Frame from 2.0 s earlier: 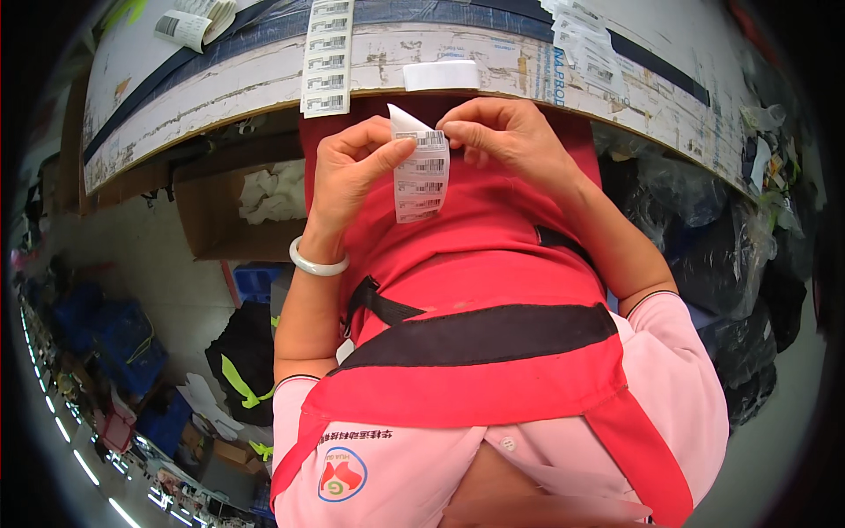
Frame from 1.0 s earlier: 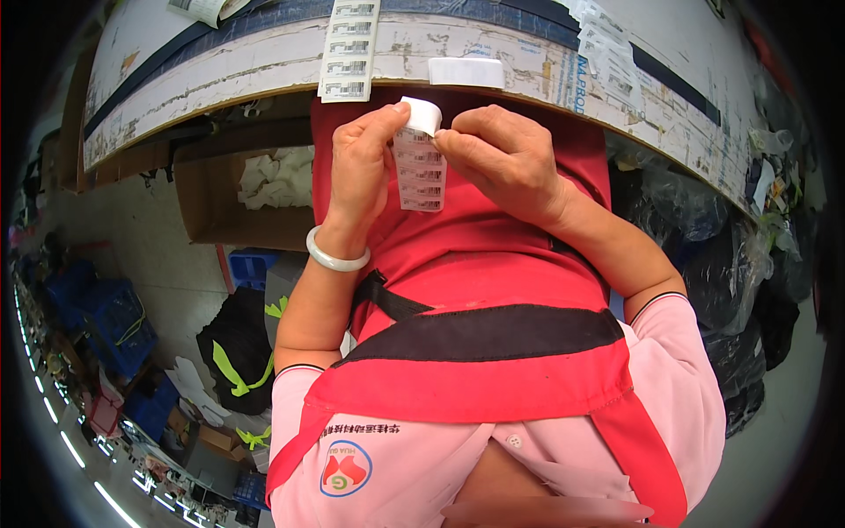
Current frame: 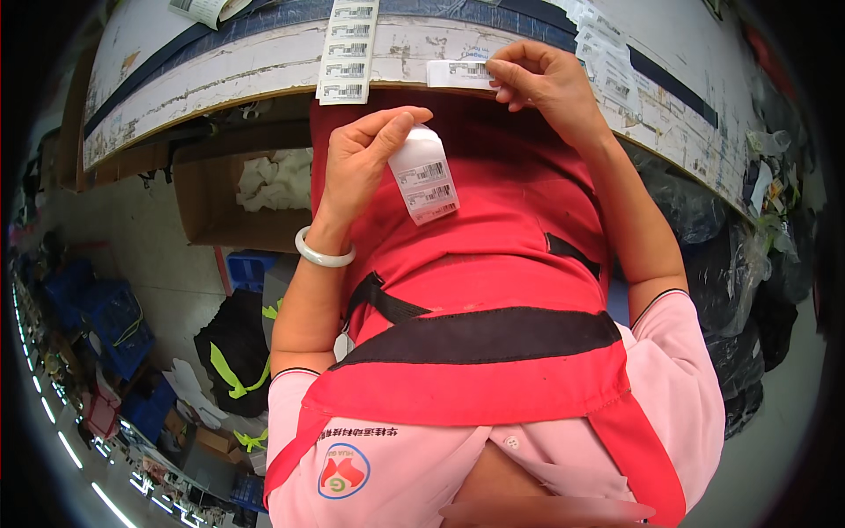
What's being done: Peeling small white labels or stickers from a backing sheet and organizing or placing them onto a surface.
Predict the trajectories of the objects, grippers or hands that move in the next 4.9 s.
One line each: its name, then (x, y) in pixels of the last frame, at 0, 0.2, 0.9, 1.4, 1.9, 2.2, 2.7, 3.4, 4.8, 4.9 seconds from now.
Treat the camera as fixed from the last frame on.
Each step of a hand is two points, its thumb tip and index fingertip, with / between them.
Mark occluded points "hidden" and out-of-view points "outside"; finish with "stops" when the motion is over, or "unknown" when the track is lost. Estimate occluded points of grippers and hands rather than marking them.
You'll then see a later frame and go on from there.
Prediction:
white label backing strip: (422, 172) (424, 172) (425, 174) (425, 173) (427, 176) (417, 174) (434, 171) (441, 162) (443, 186) (444, 185)
small barcode label: (469, 71) (462, 71) (457, 71) (454, 72) (458, 75) (577, 60) hidden hidden hidden hidden
small barcode label: (421, 174) (423, 179) (423, 179) (424, 178) (425, 180) (421, 185) (430, 167) (438, 133) (450, 73) (450, 73)
small barcode label: (428, 198) (431, 202) (431, 202) (430, 203) (432, 204) (431, 208) (438, 191) (442, 154) (441, 175) (442, 176)
small barcode label: (434, 214) (436, 217) (436, 217) (435, 217) (438, 219) (440, 216) (443, 209) (442, 176) (452, 202) (453, 202)
small barcode label: hidden hidden hidden hidden hidden hidden hidden (444, 197) (461, 228) (463, 227)
left hand: (409, 122)/(424, 112) (416, 128)/(428, 114) (418, 131)/(428, 116) (420, 131)/(427, 115) (418, 129)/(427, 116) (412, 140)/(422, 117) (425, 128)/(434, 115) (426, 139)/(436, 146) (416, 124)/(433, 135) (416, 124)/(434, 135)
right hand: (494, 64)/(490, 67) (486, 65)/(483, 68) (479, 65)/(478, 69) (477, 65)/(476, 72) (481, 67)/(480, 72) (604, 64)/(597, 67) (477, 148)/(474, 145) (460, 126)/(456, 122) (468, 66)/(471, 71) (469, 66)/(472, 71)

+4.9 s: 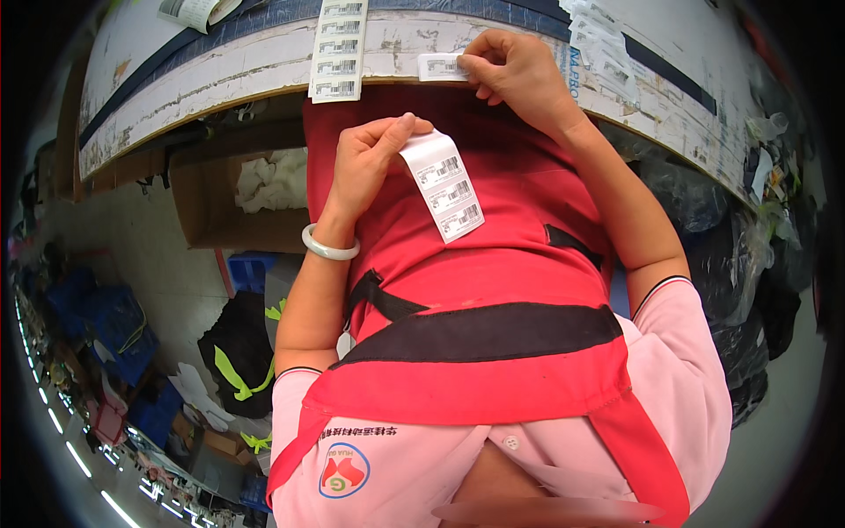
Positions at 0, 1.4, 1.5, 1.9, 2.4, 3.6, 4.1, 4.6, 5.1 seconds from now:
white label backing strip: (441, 180) (428, 143) (433, 142) (418, 166) (421, 165) (428, 153) (431, 157) (417, 140) (414, 145)
small barcode label: (438, 170) (432, 135) (438, 133) (452, 65) (447, 65) (569, 51) hidden hidden hidden
small barcode label: (450, 197) (436, 156) (439, 154) (426, 199) (430, 195) (441, 182) (449, 180) (424, 157) (454, 64)
small barcode label: (461, 222) (436, 181) (441, 178) (432, 222) (435, 219) (451, 201) (462, 204) (442, 179) (430, 194)
left hand: (410, 118)/(429, 129) (428, 145)/(434, 141) (420, 136)/(433, 143) (394, 114)/(422, 142) (404, 119)/(424, 139) (421, 142)/(427, 129) (435, 162)/(443, 144) (432, 164)/(437, 152) (409, 135)/(431, 152)
right hand: (462, 58)/(466, 63) (458, 123)/(454, 122) (462, 119)/(457, 117) (475, 56)/(473, 61) (467, 57)/(469, 63) (592, 56)/(584, 60) (494, 155)/(495, 147) (452, 145)/(450, 142) (476, 58)/(476, 61)

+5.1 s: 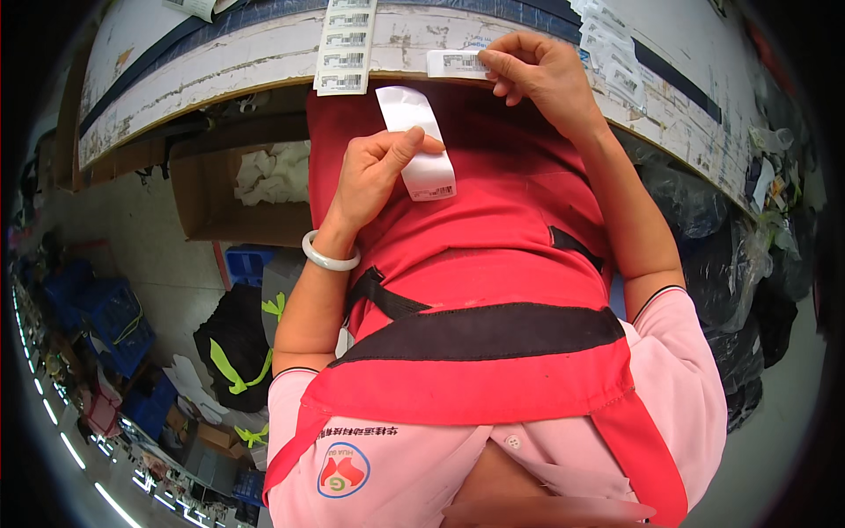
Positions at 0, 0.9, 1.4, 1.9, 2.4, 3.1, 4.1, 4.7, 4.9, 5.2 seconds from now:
white label backing strip: (420, 143) (424, 147) (420, 144) (433, 147) (419, 133) (417, 143) (419, 145) (413, 153) (387, 159) (302, 161)
small barcode label: (462, 62) (452, 64) (544, 60) hidden hidden hidden hidden hidden hidden hidden
small barcode label: (434, 193) (434, 194) (440, 189) (457, 180) (437, 151) (461, 62) (454, 63) (512, 61) (617, 71) (628, 69)
left hand: (415, 132)/(436, 150) (424, 137)/(438, 150) (428, 148)/(437, 138) (440, 153)/(450, 142) (441, 161)/(447, 153) (414, 129)/(439, 151) (419, 132)/(440, 153) (407, 141)/(426, 158) (381, 155)/(394, 148) (296, 174)/(304, 157)
right hand: (485, 57)/(484, 60) (469, 56)/(472, 60) (580, 59)/(571, 62) (536, 121)/(535, 122) (464, 141)/(463, 139) (486, 53)/(486, 59) (476, 54)/(478, 62) (549, 60)/(543, 62) (625, 75)/(626, 76) (623, 76)/(640, 69)

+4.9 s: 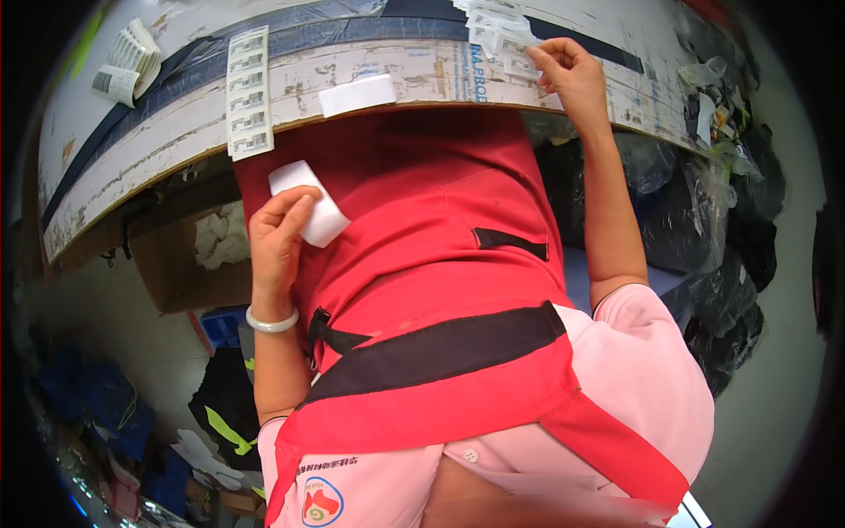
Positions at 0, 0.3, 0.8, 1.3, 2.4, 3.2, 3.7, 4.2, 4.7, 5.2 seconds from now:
white label backing strip: (310, 203) (242, 220) hidden hidden hidden hidden hidden hidden hidden hidden
white strip of barcode labels: (248, 92) (248, 92) (252, 91) (243, 176) (314, 225) (320, 227) (319, 227) (324, 226) (358, 208) (348, 202)
small barcode label: hidden hidden hidden hidden (308, 177) (313, 178) (313, 177) (319, 177) (345, 143) (352, 95)
left hand: (304, 201)/(315, 191) (239, 234)/(243, 216) (243, 251)/(234, 246) (229, 179)/(269, 165) (320, 180)/(328, 177) (324, 180)/(330, 164) (322, 181)/(322, 166) (328, 182)/(327, 173) (339, 172)/(351, 172) (326, 167)/(336, 160)
right hand: (525, 55)/(528, 57) (525, 58)/(542, 46) (270, 148)/(260, 127) (287, 206)/(288, 196) (341, 167)/(333, 174) (340, 174)/(338, 183) (347, 157)/(340, 174) (347, 170)/(344, 180) (363, 124)/(361, 131) (368, 80)/(369, 85)

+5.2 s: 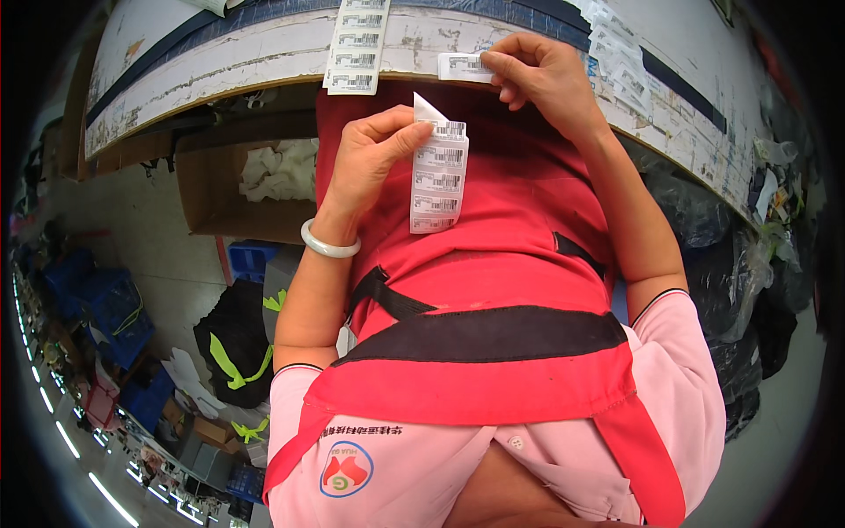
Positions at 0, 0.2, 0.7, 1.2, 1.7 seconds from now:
small barcode label: (467, 66) (468, 66) (465, 65) (465, 65) (621, 89)
right hand: (489, 57)/(486, 62) (487, 58)/(485, 65) (483, 57)/(484, 64) (485, 60)/(487, 66) (630, 88)/(634, 92)

